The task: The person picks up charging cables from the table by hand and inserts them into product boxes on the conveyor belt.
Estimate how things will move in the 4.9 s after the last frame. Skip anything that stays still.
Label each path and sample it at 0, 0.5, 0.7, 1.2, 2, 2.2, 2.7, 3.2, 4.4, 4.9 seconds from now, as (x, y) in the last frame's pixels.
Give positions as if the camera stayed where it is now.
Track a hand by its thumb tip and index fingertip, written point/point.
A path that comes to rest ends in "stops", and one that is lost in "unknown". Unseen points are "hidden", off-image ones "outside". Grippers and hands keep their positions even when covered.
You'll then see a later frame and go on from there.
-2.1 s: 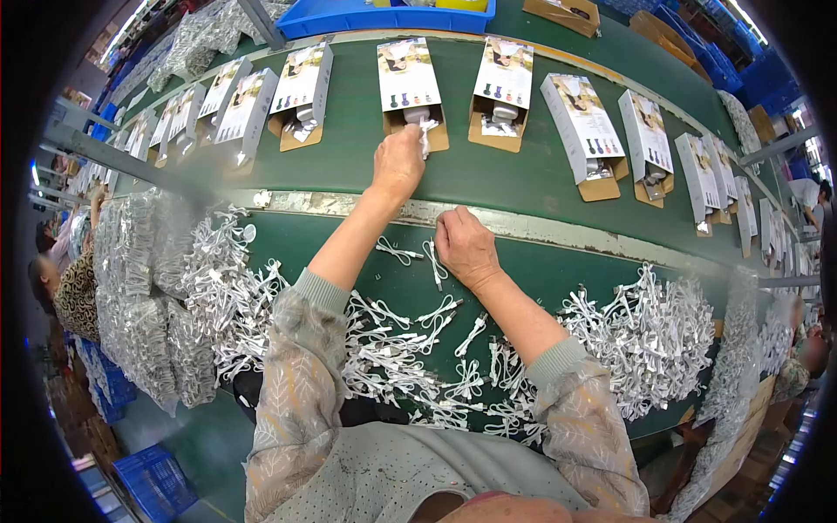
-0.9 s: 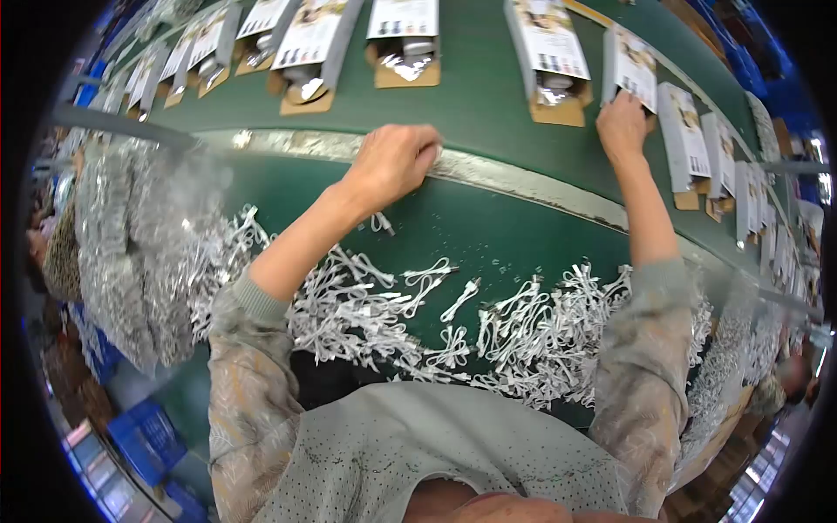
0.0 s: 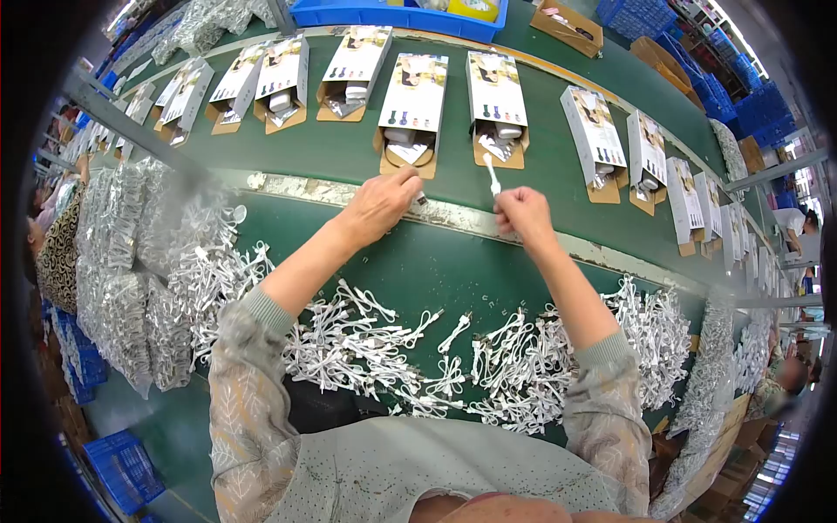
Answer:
white coiled charging cable: (422, 327) (422, 327) (422, 327) (454, 165) hidden hidden hidden hidden hidden hidden
white coiled charging cable: hidden hidden hidden (373, 193) (438, 133) (448, 148) (448, 148) (448, 148) hidden hidden
white coiled charging cable: (454, 333) (454, 333) (454, 333) (454, 333) (454, 333) (454, 333) (448, 244) (479, 135) hidden hidden
white coiled charging cable: hidden hidden hidden hidden hidden hidden (371, 287) (352, 202) (579, 177) (579, 177)
white coiled charging cable: hidden hidden hidden hidden hidden hidden hidden hidden (469, 241) (462, 264)
left hand: (406, 196)/(410, 189) (420, 203)/(440, 193) (367, 279)/(381, 267) (362, 214)/(358, 217) (444, 132)/(446, 129) (418, 226)/(421, 218) (375, 294)/(373, 289) (355, 208)/(357, 206) (375, 269)/(374, 256) (356, 233)/(362, 228)
right hand: (497, 197)/(498, 206) (491, 201)/(493, 205) (447, 324)/(439, 310) (463, 180)/(460, 185) (485, 166)/(487, 174) (472, 299)/(469, 288) (462, 248)/(456, 255) (483, 131)/(473, 144) (471, 233)/(470, 230) (478, 253)/(473, 241)

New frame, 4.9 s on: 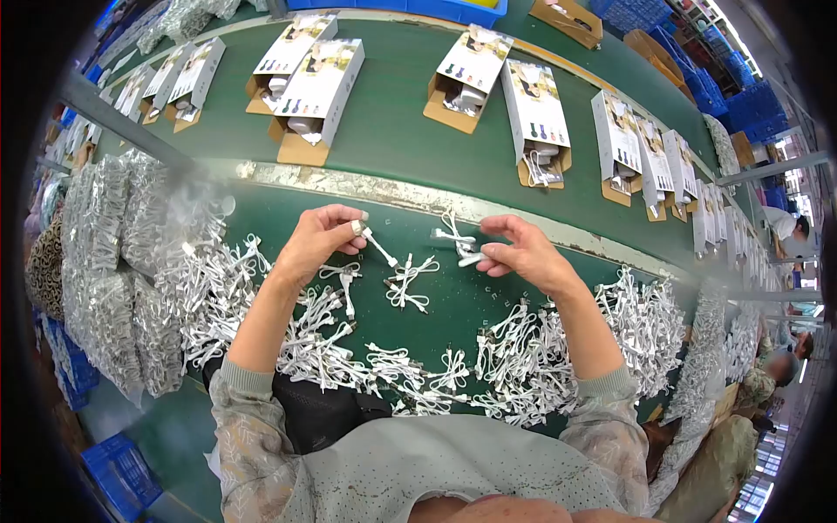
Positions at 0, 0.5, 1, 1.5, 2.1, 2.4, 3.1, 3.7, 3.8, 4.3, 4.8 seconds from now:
white coiled charging cable: (471, 258) (506, 118) hidden hidden hidden hidden hidden hidden hidden hidden hidden
white coiled charging cable: (374, 243) (348, 162) (418, 150) hidden hidden hidden hidden hidden hidden hidden hidden
white coiled charging cable: (454, 233) (454, 233) (454, 233) (454, 242) (458, 109) hidden hidden hidden hidden hidden hidden
white coiled charging cable: hidden (445, 224) (445, 224) (445, 234) (369, 193) (379, 153) (429, 123) hidden hidden hidden hidden
white coiled charging cable: (413, 277) (413, 277) (413, 277) (413, 277) (413, 277) (413, 277) (413, 277) (443, 279) (464, 239) (439, 109) hidden
white coiled charging cable: (408, 298) (408, 298) (408, 298) (408, 298) (408, 298) (408, 298) (408, 298) (412, 290) (409, 282) (359, 173) hidden
left hand: (358, 225)/(364, 219) (336, 172)/(334, 165) (406, 165)/(407, 156) (430, 222)/(448, 207) (356, 207)/(358, 209) (372, 169)/(375, 176) (434, 126)/(421, 105) (395, 294)/(395, 285) (390, 287)/(384, 287) (346, 196)/(349, 202) (368, 128)/(367, 130)
right hand: (488, 247)/(481, 234) (504, 130)/(503, 123) (561, 118)/(544, 122) (453, 258)/(467, 243) (452, 116)/(452, 117) (495, 108)/(478, 119) (424, 260)/(424, 248) (472, 278)/(473, 279) (489, 247)/(484, 252) (439, 130)/(438, 131) (473, 189)/(482, 210)

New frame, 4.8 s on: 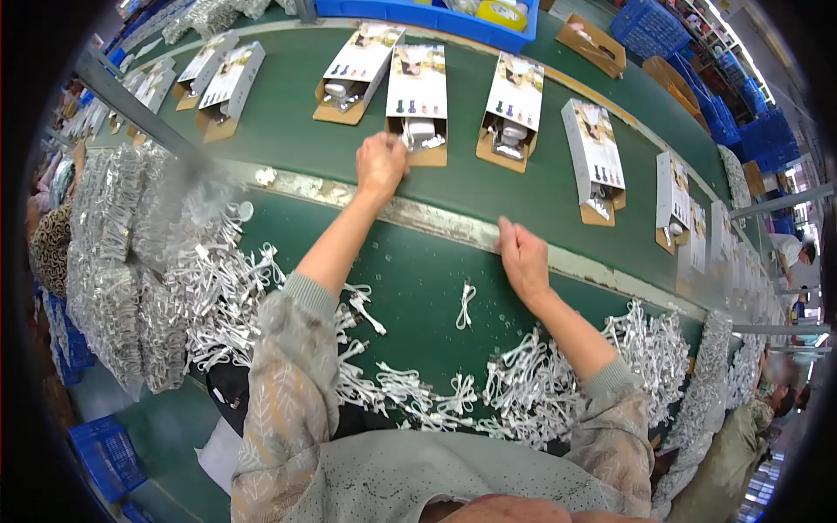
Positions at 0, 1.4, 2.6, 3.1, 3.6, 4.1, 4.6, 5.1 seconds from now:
white coiled charging cable: hidden hidden (334, 239) (357, 188) (420, 109) hidden hidden hidden
white coiled charging cable: hidden hidden (380, 253) (499, 182) hidden hidden hidden hidden
white coiled charging cable: hidden hidden hidden hidden hidden hidden (478, 281) (452, 166)
left hand: (395, 144)/(394, 145) (253, 197)/(228, 170) (343, 240)/(343, 236) (357, 187)/(356, 187) (412, 110)/(406, 117) (420, 305)/(441, 277) (396, 282)/(390, 283) (399, 273)/(396, 275)
right hand: (500, 218)/(506, 240) (497, 247)/(507, 265) (429, 262)/(438, 255) (499, 200)/(502, 200) (534, 160)/(538, 165) (472, 313)/(450, 295) (502, 286)/(504, 297) (458, 164)/(447, 176)

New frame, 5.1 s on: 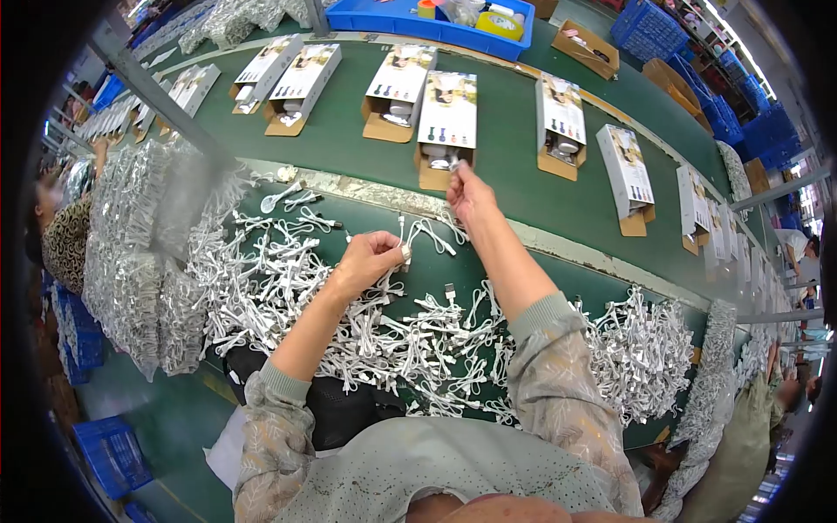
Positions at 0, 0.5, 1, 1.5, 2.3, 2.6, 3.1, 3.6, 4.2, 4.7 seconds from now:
white coiled charging cable: (405, 242) (405, 253) (400, 253) (388, 148) hidden hidden hidden hidden hidden hidden
white coiled charging cable: hidden (445, 215) (483, 136) hidden hidden hidden hidden hidden hidden hidden
white coiled charging cable: (435, 237) (435, 237) (435, 237) (435, 237) (438, 224) (425, 131) hidden hidden hidden hidden
left hand: (407, 251)/(405, 255) (409, 254)/(408, 244) (402, 249)/(399, 246) (384, 153)/(383, 147) (416, 226)/(416, 220) (426, 139)/(422, 142) (451, 224)/(458, 215) (377, 141)/(374, 137) (484, 308)/(487, 301) (421, 151)/(415, 154)
right hand: (458, 161)/(449, 173) (443, 201)/(444, 206) (476, 138)/(478, 142) (504, 215)/(509, 231) (497, 216)/(506, 230) (497, 216)/(505, 229) (498, 217)/(504, 230) (501, 217)/(507, 232) (508, 220)/(512, 231) (525, 226)/(531, 241)

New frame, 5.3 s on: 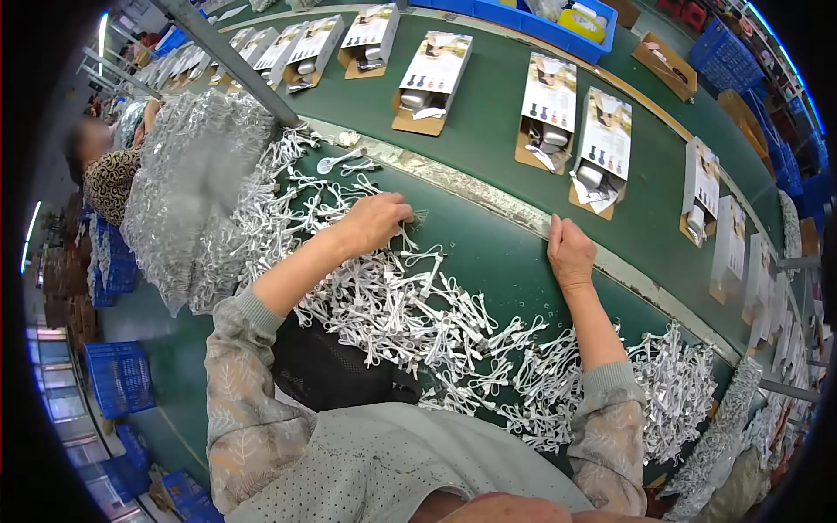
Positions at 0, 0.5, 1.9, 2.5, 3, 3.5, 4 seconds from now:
white coiled charging cable: (407, 233) (472, 124) hidden hidden hidden hidden hidden
white coiled charging cable: hidden hidden hidden (450, 156) (508, 142) hidden hidden
left hand: (392, 228)/(406, 219) (461, 132)/(459, 130) (496, 107)/(491, 101) (441, 173)/(432, 175) (501, 135)/(496, 137) (413, 260)/(413, 249) (408, 256)/(402, 253)
right hand: (554, 219)/(560, 237) (549, 216)/(555, 232) (542, 214)/(548, 229) (543, 216)/(551, 231) (542, 216)/(548, 230) (517, 231)/(521, 239) (451, 278)/(450, 270)

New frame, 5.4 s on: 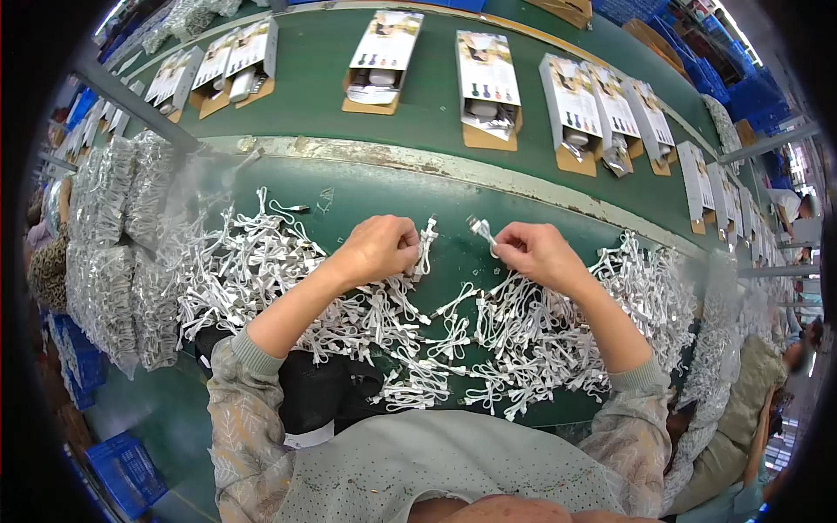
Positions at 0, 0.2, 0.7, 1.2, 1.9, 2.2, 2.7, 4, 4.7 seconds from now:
white coiled charging cable: (483, 231) (464, 178) (431, 97) hidden hidden hidden hidden hidden hidden
white coiled charging cable: (426, 243) (409, 217) (365, 197) (373, 190) (338, 126) (363, 85) hidden hidden hidden
white coiled charging cable: hidden hidden hidden hidden (408, 133) (449, 86) hidden hidden hidden
white coiled charging cable: hidden hidden (421, 241) (421, 241) (421, 241) (421, 241) (417, 245) (454, 100) hidden
white coiled charging cable: hidden hidden (390, 236) (390, 236) (390, 236) (390, 236) (392, 236) (360, 109) (282, 153)
left hand: (411, 248)/(403, 247) (399, 224)/(394, 227) (357, 199)/(354, 203) (360, 193)/(358, 191) (330, 139)/(324, 144) (365, 95)/(357, 100) (370, 221)/(386, 207) (351, 107)/(355, 95) (271, 155)/(269, 160)
right hand: (499, 249)/(499, 243) (479, 189)/(474, 197) (424, 99)/(424, 100) (390, 186)/(396, 195) (425, 141)/(423, 150) (458, 95)/(457, 103) (432, 221)/(418, 209) (468, 86)/(450, 107) (419, 186)/(438, 201)

